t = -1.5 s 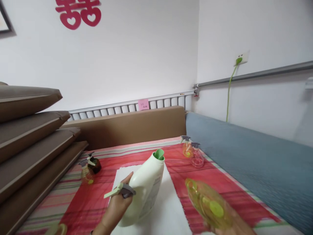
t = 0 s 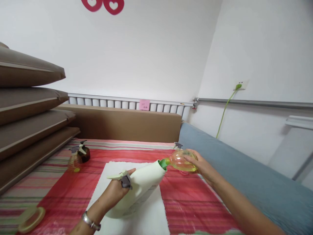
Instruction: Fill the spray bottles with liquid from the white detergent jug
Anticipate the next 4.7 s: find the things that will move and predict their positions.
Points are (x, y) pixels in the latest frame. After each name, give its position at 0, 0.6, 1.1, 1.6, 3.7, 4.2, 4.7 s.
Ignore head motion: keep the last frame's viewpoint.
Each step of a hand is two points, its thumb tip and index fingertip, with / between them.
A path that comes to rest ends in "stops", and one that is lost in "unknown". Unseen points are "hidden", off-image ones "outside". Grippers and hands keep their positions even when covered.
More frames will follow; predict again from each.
white detergent jug: (139, 189) (139, 189) (138, 190) (137, 191) (135, 170) (132, 170) (132, 170)
yellow-green translucent spray bottle: (183, 161) (181, 158) (176, 155) (168, 157) hidden hidden (138, 230)
green and gray spray head with tube: (124, 180) (124, 180) (125, 181) (124, 183) (119, 175) (89, 174) (71, 186)
left hand: (128, 187)/(135, 169) (128, 187)/(136, 169) (127, 189)/(135, 170) (128, 190)/(136, 172) (128, 175)/(125, 162) (104, 167)/(106, 161) (90, 169)/(93, 164)
right hand: (184, 154)/(185, 150) (181, 153)/(183, 145) (174, 158)/(172, 140) (166, 166)/(158, 145) unknown

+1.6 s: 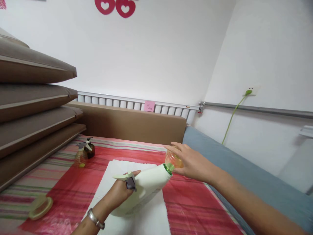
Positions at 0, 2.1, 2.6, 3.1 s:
white detergent jug: (143, 190) (140, 169) (137, 169) (137, 169)
yellow-green translucent spray bottle: (175, 159) hidden hidden (141, 228)
green and gray spray head with tube: (129, 181) (124, 173) (98, 169) (84, 179)
left hand: (133, 188)/(141, 171) (133, 174)/(130, 161) (112, 164)/(113, 158) (100, 165)/(102, 160)

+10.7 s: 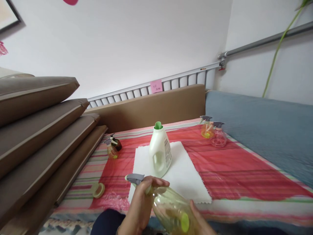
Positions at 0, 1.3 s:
green and gray spray head with tube: (136, 180) (136, 172)
left hand: (152, 176)/(160, 184) (148, 166)/(156, 172)
right hand: (184, 196)/(167, 209) (183, 210)/(178, 189)

